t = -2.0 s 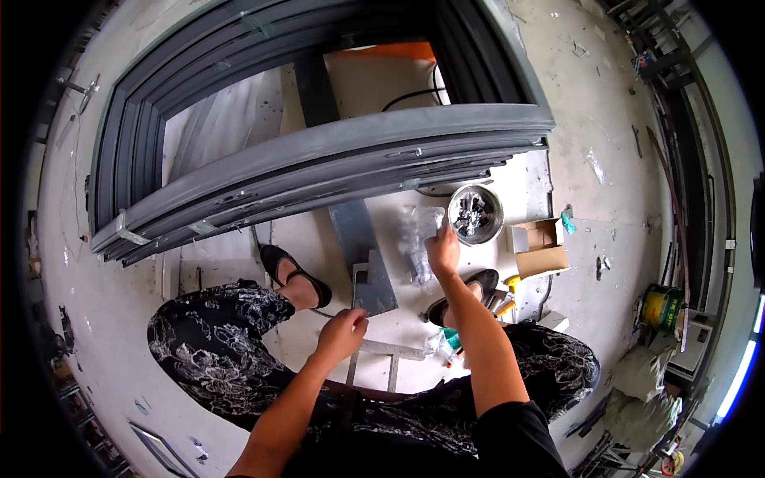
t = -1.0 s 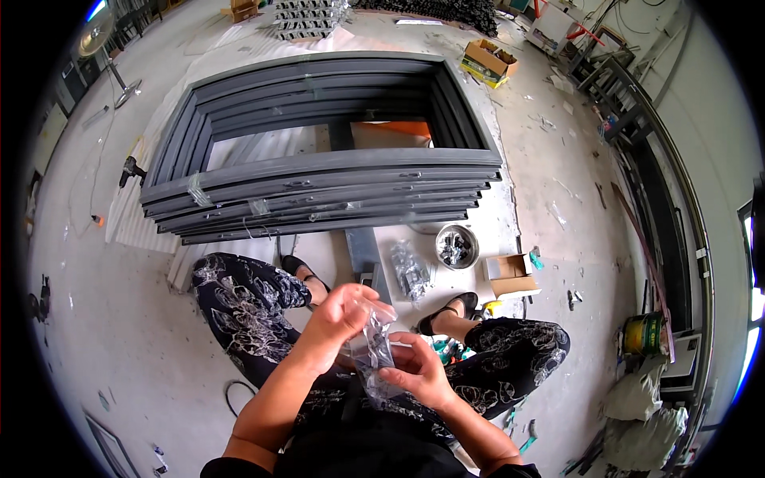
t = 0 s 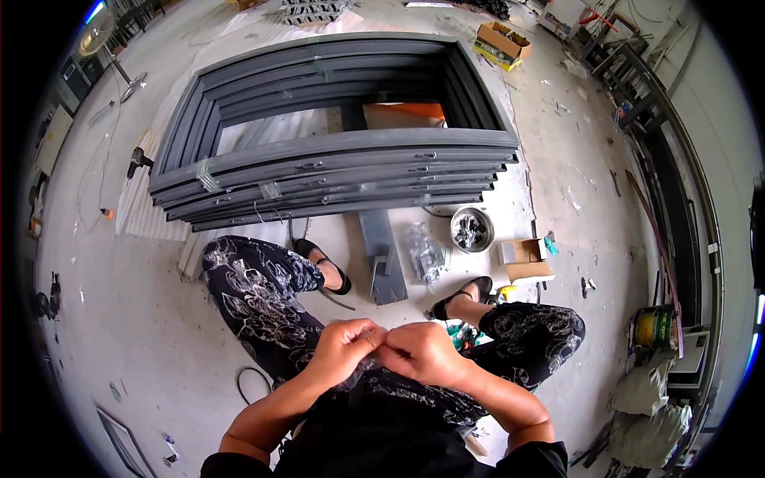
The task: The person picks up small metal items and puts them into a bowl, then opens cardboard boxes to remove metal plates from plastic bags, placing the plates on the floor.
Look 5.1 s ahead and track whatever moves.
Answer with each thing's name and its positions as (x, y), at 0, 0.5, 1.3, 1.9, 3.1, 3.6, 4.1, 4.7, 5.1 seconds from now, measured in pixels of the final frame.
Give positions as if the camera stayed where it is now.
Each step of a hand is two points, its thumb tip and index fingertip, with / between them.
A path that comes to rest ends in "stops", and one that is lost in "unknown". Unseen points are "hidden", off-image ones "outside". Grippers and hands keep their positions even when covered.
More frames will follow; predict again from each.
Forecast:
gray metal window handle: (333, 327) (313, 306) (380, 291) (383, 272) (372, 244) stops
gray metal window handle: hidden hidden hidden hidden hidden (426, 269) (428, 247) (393, 339) (394, 353)
clear plastic bag: (366, 362) (348, 331) (379, 291) (372, 327) (437, 339) (437, 339) hidden hidden hidden
clear plastic bag: hidden hidden hidden hidden hidden (423, 269) (429, 242) (397, 328) (399, 343)
left hand: (382, 331)/(382, 340) (275, 251)/(284, 263) (364, 301)/(369, 315) (352, 313)/(342, 304) (363, 254)/(364, 238) (360, 252)/(355, 247) (427, 254)/(419, 235) (394, 312)/(395, 307) (386, 313)/(385, 311)
right hand: (383, 356)/(396, 352) (404, 400)/(412, 395) (377, 312)/(381, 319) (391, 317)/(399, 311) (435, 264)/(434, 264) (419, 259)/(427, 255) (430, 246)/(443, 237) (404, 318)/(410, 289) (403, 337)/(411, 300)

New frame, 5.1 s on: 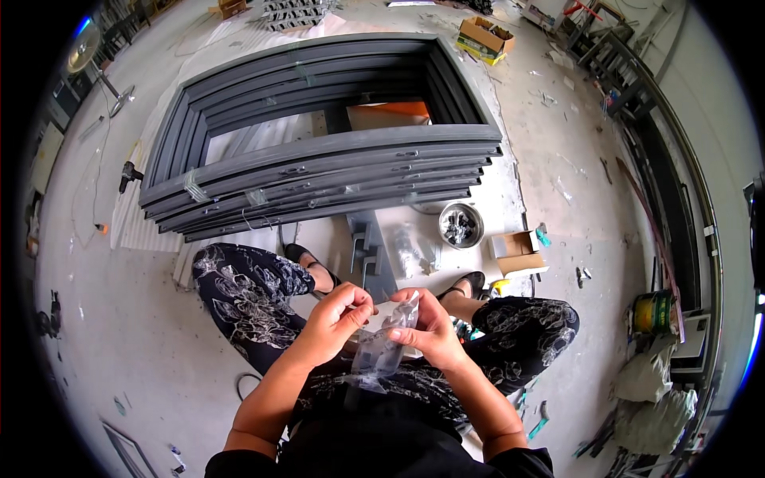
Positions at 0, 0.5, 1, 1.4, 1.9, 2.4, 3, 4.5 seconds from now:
gray metal window handle: (380, 351) (386, 344) (372, 346) (358, 359) (345, 356) (364, 370) (381, 308) (376, 282)
clear plastic bag: (385, 341) (388, 331) (377, 340) (362, 358) (335, 347) (349, 344) (372, 288) (408, 270)
left hand: (371, 311)/(370, 310) (371, 317)/(371, 310) (371, 327)/(376, 323) (375, 336)/(374, 336) (303, 273)/(313, 287) (354, 313)/(360, 324) (357, 287)/(358, 284) (377, 284)/(376, 283)
right hand: (388, 335)/(395, 298) (383, 342)/(395, 306) (383, 348)/(398, 321) (375, 361)/(389, 352) (376, 390)/(390, 391) (350, 354)/(345, 367) (385, 327)/(387, 339) (397, 319)/(410, 317)

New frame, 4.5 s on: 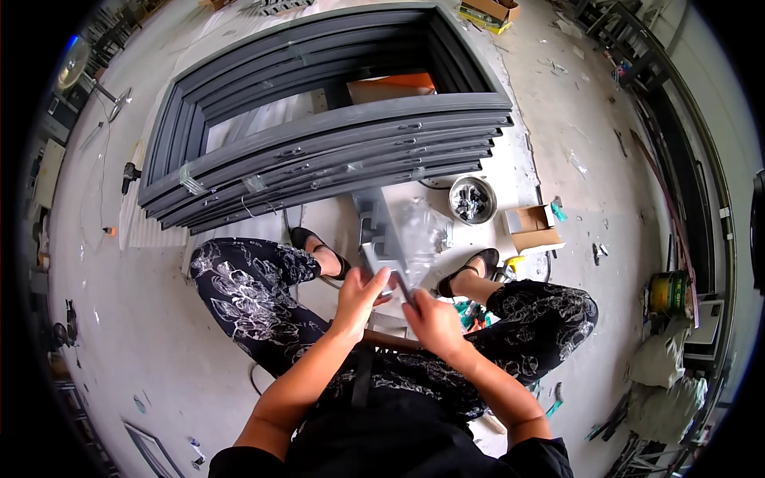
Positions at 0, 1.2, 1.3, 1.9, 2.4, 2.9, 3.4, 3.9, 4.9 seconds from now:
gray metal window handle: (381, 268) (396, 259) (388, 267) stops
gray metal window handle: hidden (416, 238) (416, 236) (369, 270) (341, 348) (344, 368) (333, 354) (287, 325) (343, 282)
clear plastic bag: (414, 253) (421, 302) (421, 302) hidden hidden hidden hidden hidden hidden
clear plastic bag: (418, 222) (418, 222) (415, 225) (368, 263) (340, 342) (348, 365) (338, 348) (284, 321) (368, 302)
left hand: (381, 271)/(381, 269) (389, 267)/(386, 264) (382, 259)/(381, 258) (360, 227)/(363, 217) (342, 309)/(354, 301) (361, 336)/(361, 337) (331, 297)/(335, 314) (216, 267)/(233, 295) (348, 289)/(341, 274)
right hand: (404, 307)/(418, 304) (412, 257)/(418, 258) (411, 254)/(415, 255) (389, 311)/(398, 298) (372, 307)/(373, 301) (366, 352)/(374, 343) (360, 358)/(366, 358) (372, 382)/(373, 322) (361, 321)/(375, 315)

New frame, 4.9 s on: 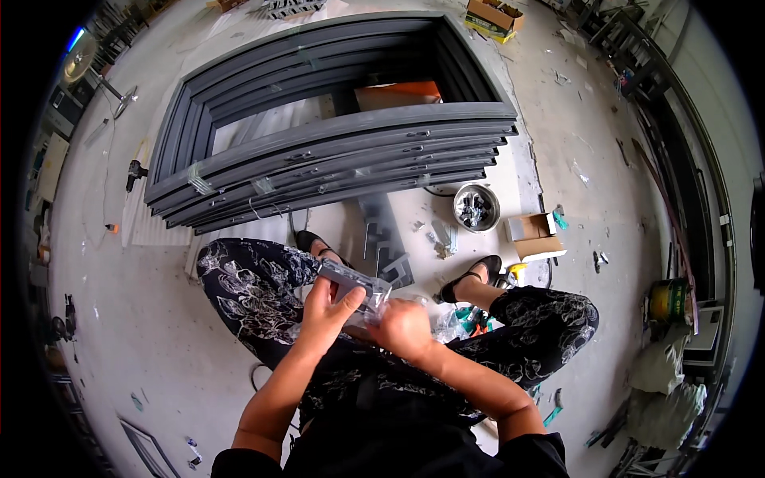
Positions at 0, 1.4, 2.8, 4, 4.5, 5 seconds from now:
gray metal window handle: (353, 283) (358, 260) (367, 251) (368, 269) (383, 279) (376, 279)
clear plastic bag: (375, 305) (431, 330) stops
slotted metal plate: hidden (378, 280) (442, 242) hidden hidden hidden
small metal fitting: hidden hidden (440, 259) (391, 284) (386, 288) (380, 287)
left hand: (359, 290)/(351, 275) (381, 268)/(376, 248) (368, 242)/(369, 251) (384, 285)/(370, 262) (378, 316)/(379, 269) (374, 308)/(380, 268)
right hand: (368, 323)/(382, 317) (375, 304)/(376, 301) (448, 258)/(449, 259) (397, 289)/(402, 282) (388, 299)/(398, 301) (378, 306)/(388, 304)

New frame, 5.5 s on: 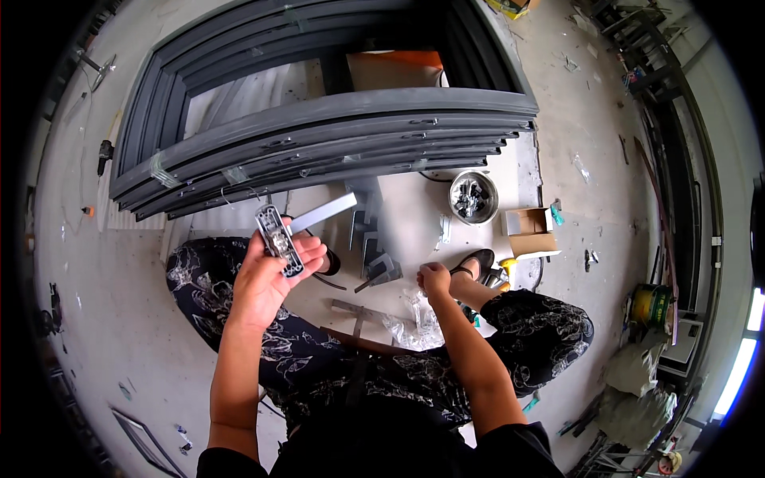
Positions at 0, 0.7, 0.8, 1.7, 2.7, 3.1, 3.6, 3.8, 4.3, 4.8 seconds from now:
gray metal window handle: (279, 239) (297, 266) (299, 265) (312, 275) (366, 265) (379, 252) (383, 252) (385, 252) (378, 254) (379, 256)
slotted metal plate: hidden (434, 227) (434, 227) (432, 223) (396, 263) (394, 270) (398, 284) (400, 275) (376, 265) (377, 260)
small metal fitting: (281, 243) (310, 247) (313, 246) (324, 255) (361, 262) (367, 259) (368, 256) (366, 256) hidden hidden
left hand: (284, 260)/(288, 221) (311, 251)/(316, 231) (314, 250)/(319, 231) (324, 260)/(330, 240) (359, 271)/(366, 244) (363, 270)/(377, 241) (363, 270)/(377, 237) (360, 271)/(372, 237) (344, 260)/(375, 236) (345, 260)/(374, 237)
right hand: (420, 266)/(419, 267) (435, 235)/(439, 234) (434, 236)/(439, 238) (421, 222)/(433, 225) (400, 257)/(391, 235) (398, 315)/(380, 298) (396, 257)/(400, 249) (405, 251)/(407, 248) (374, 233)/(377, 233) (377, 227)/(379, 228)

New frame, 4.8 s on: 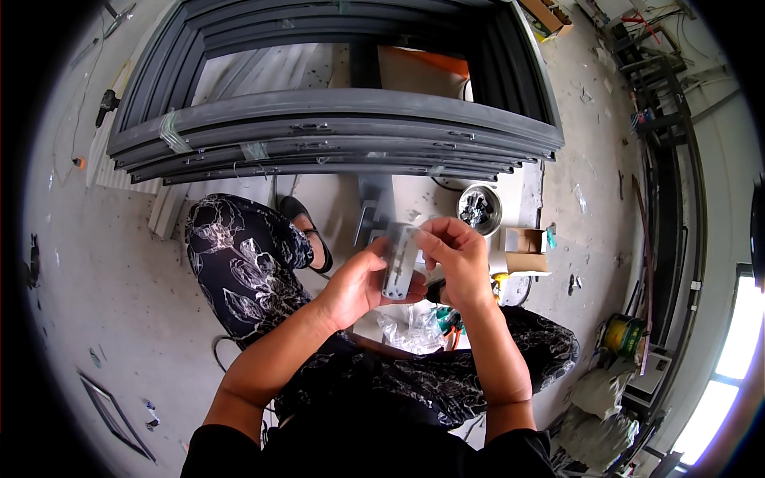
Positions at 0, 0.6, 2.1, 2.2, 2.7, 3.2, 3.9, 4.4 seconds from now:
gray metal window handle: (394, 256) (395, 259) (394, 272) (395, 272) (397, 280) (402, 297) (411, 291) (411, 291)
slotted metal plate: (400, 262) (400, 263) (397, 275) (398, 275) (399, 281) (397, 291) (404, 288) (404, 288)
left hand: (383, 260)/(409, 240) (387, 258)/(412, 244) (399, 300)/(410, 259) (398, 300)/(410, 259) (404, 301)/(411, 265) (388, 305)/(397, 277) (382, 268)/(379, 252) (375, 269)/(370, 255)
right hand: (420, 233)/(419, 234) (419, 236)/(417, 235) (412, 257)/(410, 243) (412, 259)/(410, 246) (411, 260)/(409, 253) (412, 292)/(413, 284) (411, 283)/(418, 283) (411, 255)/(400, 245)

